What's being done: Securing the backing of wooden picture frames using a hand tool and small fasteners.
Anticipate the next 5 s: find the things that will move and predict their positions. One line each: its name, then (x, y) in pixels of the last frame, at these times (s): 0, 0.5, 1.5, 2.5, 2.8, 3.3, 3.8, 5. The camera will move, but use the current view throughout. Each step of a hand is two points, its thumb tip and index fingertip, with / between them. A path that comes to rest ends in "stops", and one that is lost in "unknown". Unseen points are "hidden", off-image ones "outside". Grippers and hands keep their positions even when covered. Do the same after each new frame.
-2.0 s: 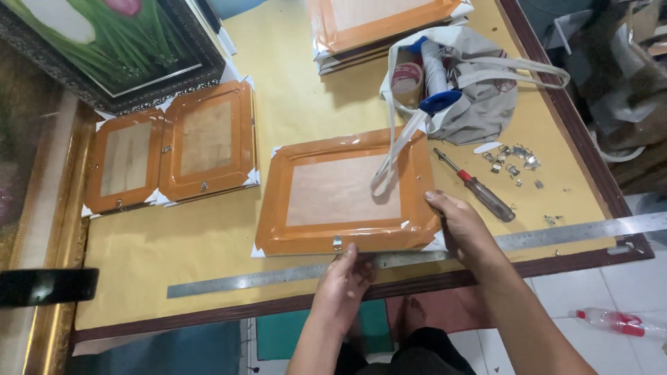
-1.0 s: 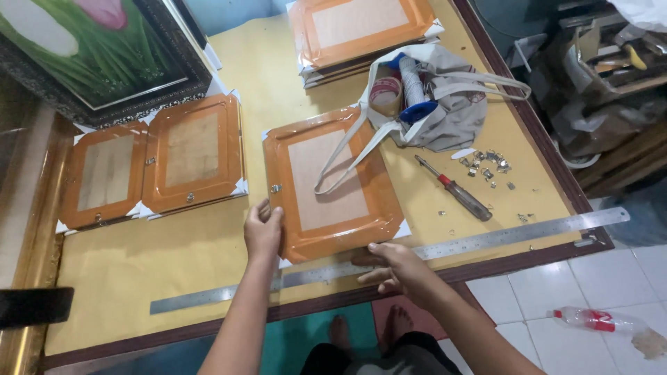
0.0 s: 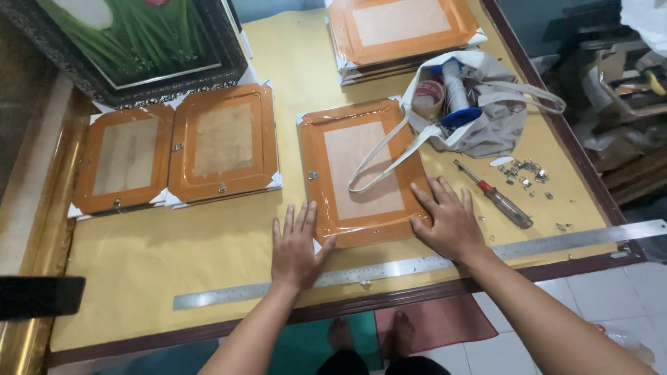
left hand: (336, 239)/(315, 203) (346, 254)/(315, 206) (347, 261)/(317, 216) (347, 266)/(319, 223) (347, 267)/(319, 223) (347, 261)/(319, 220) (346, 256)/(317, 214) (343, 250)/(313, 204)
right hand: (412, 221)/(411, 186) (412, 223)/(413, 188) (412, 227)/(413, 194) (415, 232)/(415, 201) (415, 233)/(415, 202) (416, 229)/(417, 199) (414, 223)/(414, 194) (420, 210)/(412, 186)

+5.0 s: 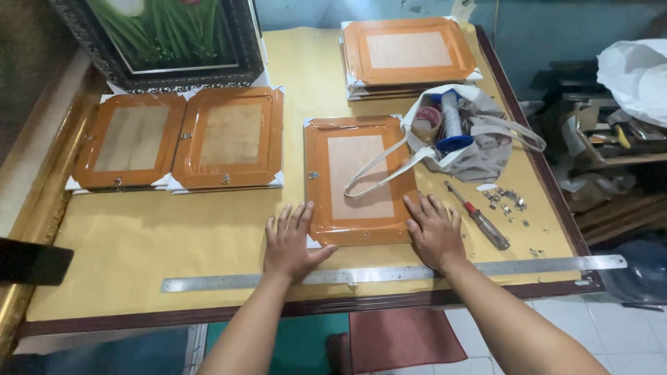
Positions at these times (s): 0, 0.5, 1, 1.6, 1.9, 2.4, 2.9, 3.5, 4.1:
long steel ruler: (394, 273) (394, 273) (394, 273) (390, 273) (399, 269) (493, 224) (525, 235) stops
left hand: (335, 250)/(312, 204) (334, 252)/(309, 203) (387, 266)/(367, 239) (376, 298)/(369, 272) (367, 288)/(353, 263) (320, 253)/(305, 241) (331, 238)/(295, 231) (332, 236)/(297, 243) (335, 234)/(301, 242)
right hand: (410, 221)/(405, 199) (409, 220)/(406, 201) (414, 221)/(416, 200) (389, 276)/(374, 262) (393, 270)/(396, 278) (465, 214)/(487, 236) (494, 220)/(511, 240) (494, 219)/(495, 225) (457, 214)/(463, 203)

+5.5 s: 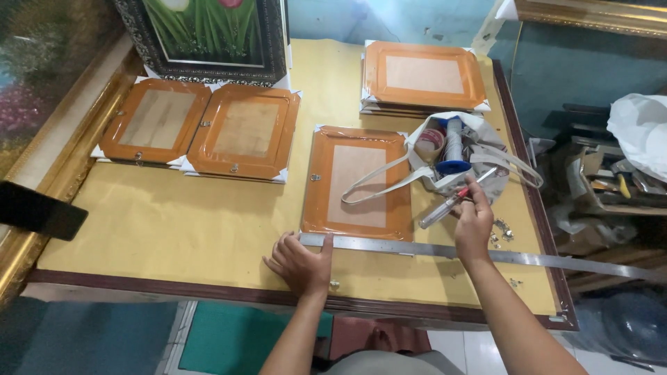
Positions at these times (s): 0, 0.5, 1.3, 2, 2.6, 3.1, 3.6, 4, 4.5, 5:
screwdriver with red and clear handle: (456, 199) (436, 240) (441, 225) (395, 218) (393, 218) stops
right hand: (464, 205)/(466, 176) (427, 234)/(434, 223) (423, 213)/(410, 209) (360, 221)/(371, 223) (363, 225)/(374, 227) (363, 219)/(374, 224) stops

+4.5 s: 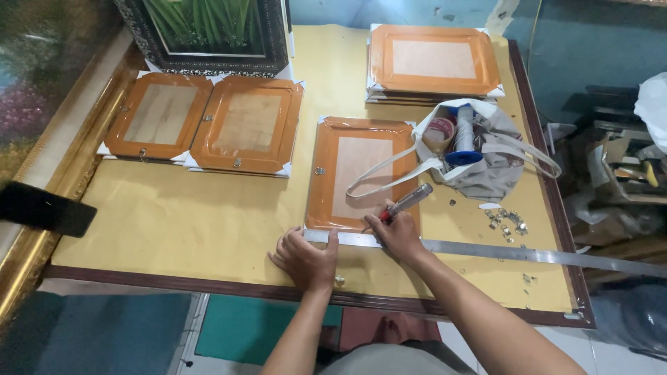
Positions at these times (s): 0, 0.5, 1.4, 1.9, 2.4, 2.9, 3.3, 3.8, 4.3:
long steel ruler: (507, 253) (506, 253) (510, 254) (459, 263) (411, 277) (415, 280) (417, 293) stops
screwdriver with red and clear handle: (396, 208) (396, 209) (418, 214) (363, 225) (345, 242) (365, 251) (429, 275) (470, 263) (542, 245)
left hand: (332, 235)/(302, 232) (332, 234)/(302, 231) (332, 236)/(299, 236) (270, 266)/(231, 273) (217, 245)/(183, 240) (212, 249)/(215, 241) (331, 283)/(333, 281) (469, 291)/(450, 289) (538, 272)/(523, 267)
right hand: (369, 215)/(381, 223) (368, 215)/(379, 222) (387, 208)/(392, 220) (336, 224)/(341, 235) (323, 238)/(325, 249) (336, 240)/(337, 249) (404, 246)/(409, 241) (473, 263)/(470, 239) (532, 224)/(511, 234)

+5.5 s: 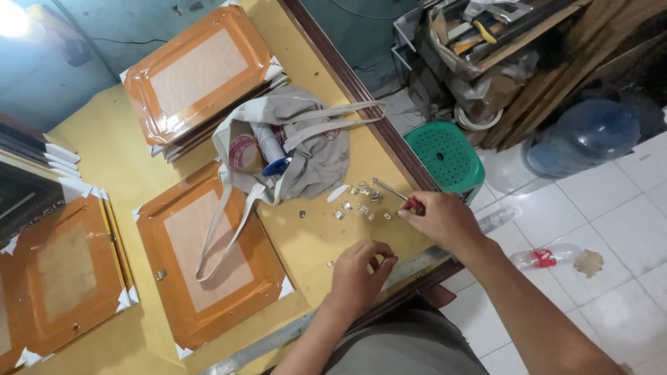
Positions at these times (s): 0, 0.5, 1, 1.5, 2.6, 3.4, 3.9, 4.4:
screwdriver with red and clear handle: (416, 205) (430, 266) (440, 247) (433, 272) (404, 229) (434, 274) (428, 274) (422, 231)
left hand: (393, 258)/(390, 258) (399, 290)/(393, 274) (397, 276)/(387, 259) (403, 290)/(403, 286) (385, 250)/(385, 245) (408, 264)/(407, 262) (386, 250)/(387, 249) (382, 241)/(385, 237)
right hand: (401, 214)/(409, 216) (417, 277)/(424, 266) (431, 257)/(430, 242) (423, 284)/(423, 270) (393, 236)/(396, 229) (438, 283)/(425, 268) (423, 282)/(422, 271) (406, 239)/(414, 235)

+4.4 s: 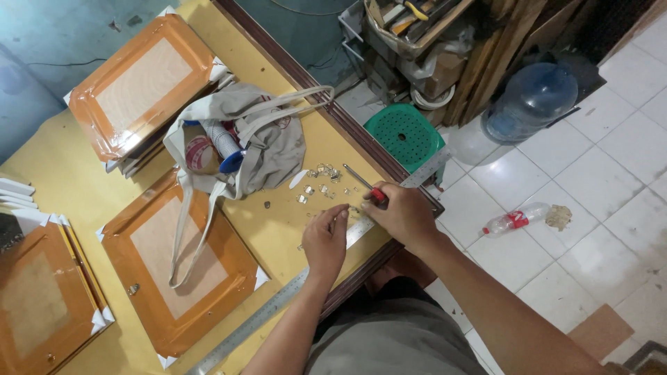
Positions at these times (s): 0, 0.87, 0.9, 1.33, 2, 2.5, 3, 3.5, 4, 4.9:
screwdriver with red and clear handle: (378, 196) (433, 205) (433, 205) (434, 189) (379, 177) (403, 174) (399, 167) (363, 185) (332, 187) (184, 318)
small metal screw: hidden hidden hidden hidden hidden hidden hidden (335, 210) (299, 226) (183, 331)
left hand: (344, 213)/(347, 209) (407, 240)/(411, 214) (408, 240)/(412, 214) (388, 237)/(388, 212) (342, 237)/(331, 216) (358, 227)/(352, 206) (361, 212)/(358, 190) (332, 213)/(334, 204) (302, 230)/(295, 223) (181, 335)/(180, 329)
right hand: (364, 205)/(372, 201) (428, 204)/(423, 194) (427, 202)/(423, 194) (412, 193)/(420, 186) (368, 191)/(372, 178) (401, 185)/(396, 178) (396, 181)/(395, 174) (360, 192)/(357, 186) (321, 202)/(329, 198) (175, 335)/(175, 337)

